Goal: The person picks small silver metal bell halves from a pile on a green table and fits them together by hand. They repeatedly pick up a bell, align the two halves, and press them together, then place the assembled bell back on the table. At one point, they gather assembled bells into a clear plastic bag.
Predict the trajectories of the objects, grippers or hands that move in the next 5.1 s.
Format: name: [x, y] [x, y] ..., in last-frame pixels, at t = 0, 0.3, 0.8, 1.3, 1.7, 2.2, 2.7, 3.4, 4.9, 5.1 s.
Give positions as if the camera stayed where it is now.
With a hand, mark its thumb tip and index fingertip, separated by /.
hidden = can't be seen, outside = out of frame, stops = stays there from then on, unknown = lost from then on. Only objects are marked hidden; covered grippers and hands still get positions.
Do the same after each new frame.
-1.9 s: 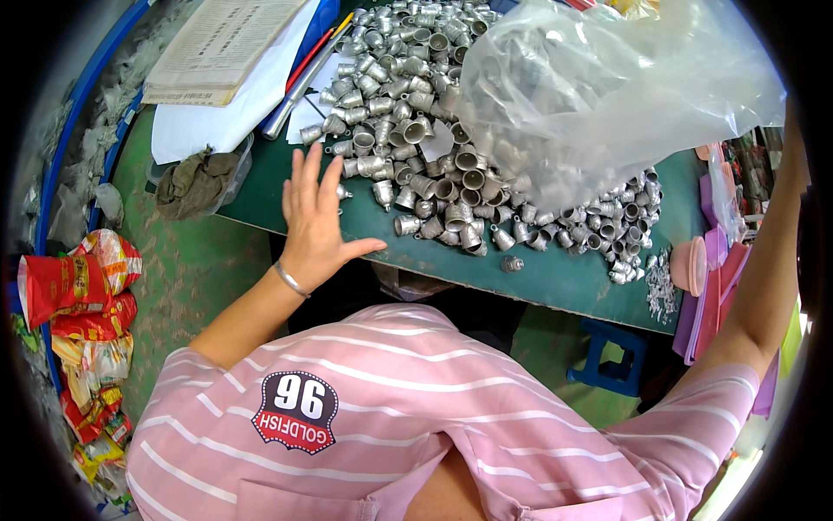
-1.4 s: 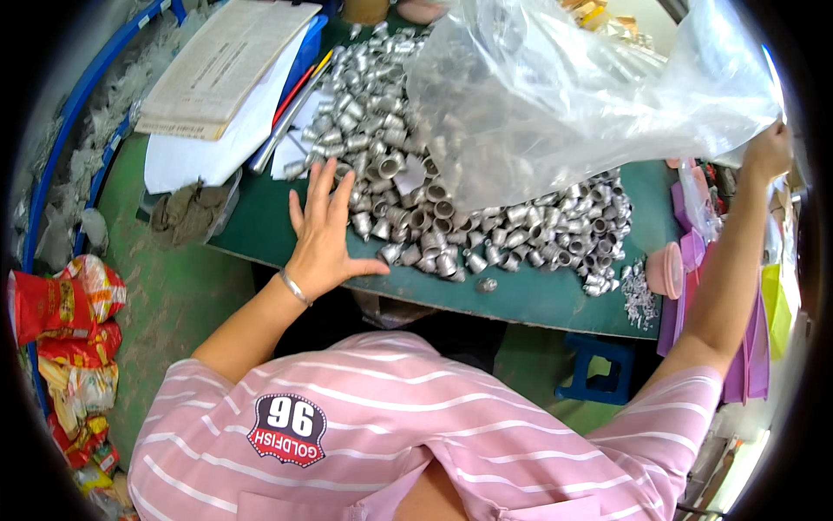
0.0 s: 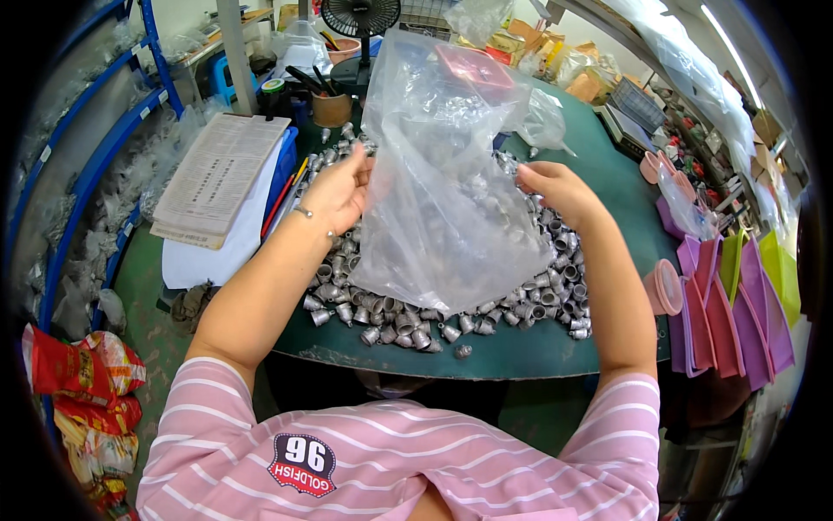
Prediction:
clear plastic bag: [442, 182] [437, 186] [449, 183] [437, 77] [257, 201] [131, 410] [181, 426] hidden hidden hidden
left hand: [367, 137]/[389, 158] [373, 130]/[398, 153] [353, 143]/[354, 137] [200, 77]/[201, 74] [136, 288]/[137, 228] [116, 404]/[115, 371] [198, 429]/[204, 411] unknown
right hand: [519, 177]/[522, 173] [480, 170]/[486, 172] [564, 168]/[577, 123] [650, 124]/[648, 87] [411, 20]/outside [156, 437]/[120, 387] [223, 422]/[202, 430] [248, 339]/[244, 337] [377, 371]/[367, 363] [490, 341]/[487, 333]

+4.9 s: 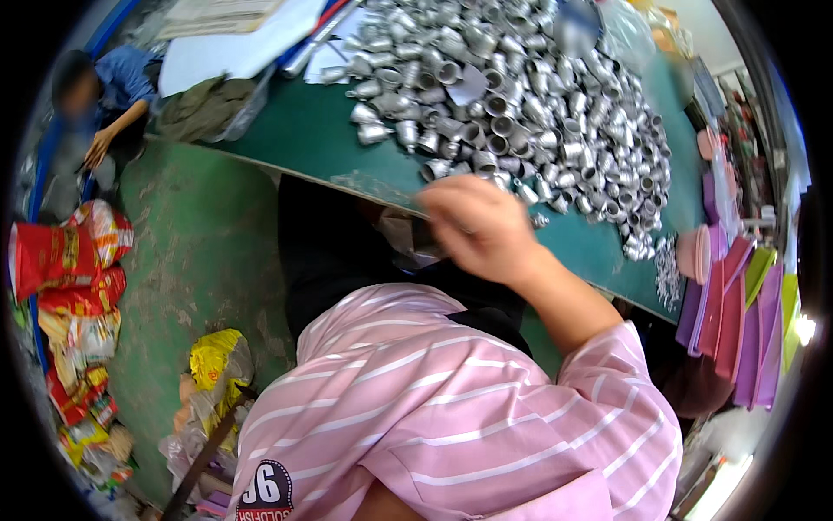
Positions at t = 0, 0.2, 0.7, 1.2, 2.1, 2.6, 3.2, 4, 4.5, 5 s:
small silver bell: [539, 221] [539, 221] [537, 222] [519, 244] [502, 241] [499, 245] [491, 242] [490, 250] [479, 215] [477, 209]
left hand: [234, 404]/[236, 409] [242, 397]/[241, 404] [350, 275]/[339, 271] [496, 252]/[500, 227] [479, 258]/[483, 222] [476, 260]/[478, 243] [469, 249]/[474, 237] [477, 265]/[485, 236] [461, 219]/[467, 199] [454, 206]/[469, 199]
right hand: [435, 218]/[428, 203] [564, 220]/[566, 208] [521, 229]/[541, 209] [498, 258]/[516, 231] [499, 258]/[513, 233] [501, 253]/[504, 236] [492, 253]/[498, 235] [483, 262]/[493, 244] [511, 225]/[523, 206] [508, 227]/[522, 211]

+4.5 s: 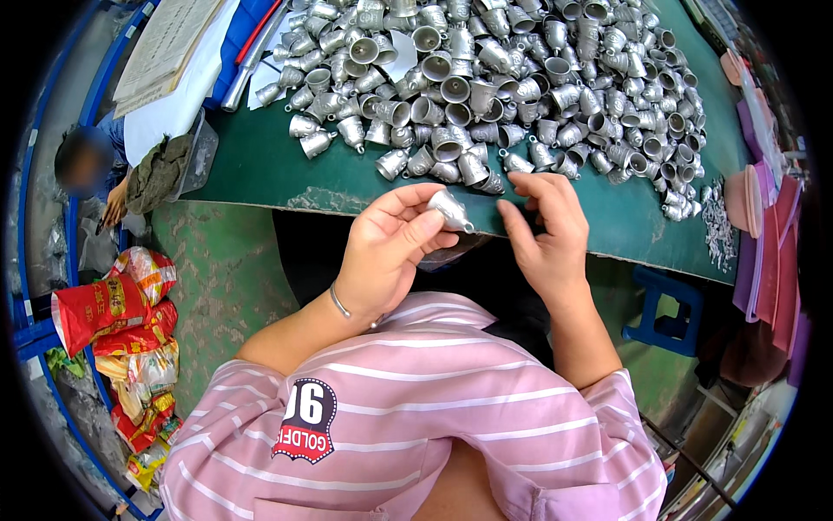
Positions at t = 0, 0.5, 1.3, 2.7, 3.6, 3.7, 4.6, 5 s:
small silver bell: [449, 211] [445, 205] [435, 233] [436, 258] [426, 239] [427, 242] [426, 229] [432, 225]
small silver bell: [491, 184] [502, 195] [475, 222] [479, 226] [471, 236] [476, 241] [436, 223] [440, 223]
small silver bell: [517, 164] [517, 164] [517, 164] [517, 164] [517, 164] [517, 164] [517, 191] [483, 220]
left hand: [433, 218]/[442, 189] [421, 203]/[444, 189] [468, 237]/[471, 202] [455, 219]/[469, 223] [468, 247]/[464, 218] [470, 251]/[467, 225] [460, 230]/[462, 213] [471, 236]/[470, 211]
right hand: [509, 207]/[517, 182] [506, 209]/[519, 187] [483, 230]/[485, 204] [490, 233]/[488, 207] [490, 241]/[485, 221] [492, 242]/[488, 227] [515, 201]/[516, 160] [489, 234]/[490, 197]

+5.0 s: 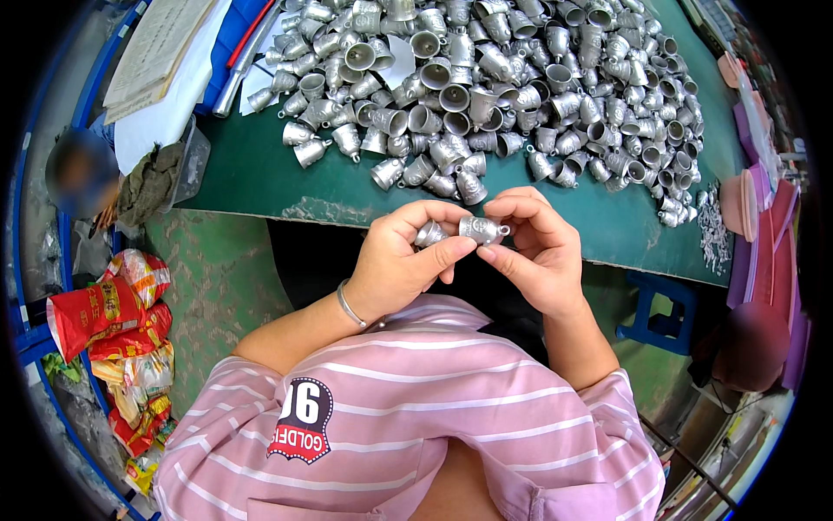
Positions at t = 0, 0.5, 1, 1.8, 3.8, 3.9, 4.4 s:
small silver bell: [539, 165] [539, 165] [539, 165] [543, 164] [440, 245] [440, 244] [430, 234]
small silver bell: [565, 175] [565, 175] [565, 175] hidden [557, 179] [552, 179] [480, 229]
left hand: [468, 247]/[467, 221] [467, 256]/[460, 233] [466, 263]/[459, 223] [433, 255]/[433, 237] [473, 259]/[467, 236] [473, 258]/[470, 234] [463, 238]/[467, 219]
right hand: [486, 245]/[487, 208] [497, 236]/[483, 225] [491, 248]/[492, 212] [544, 183]/[555, 168] [560, 194]/[573, 169] [558, 194]/[572, 170] [515, 223]/[503, 201]

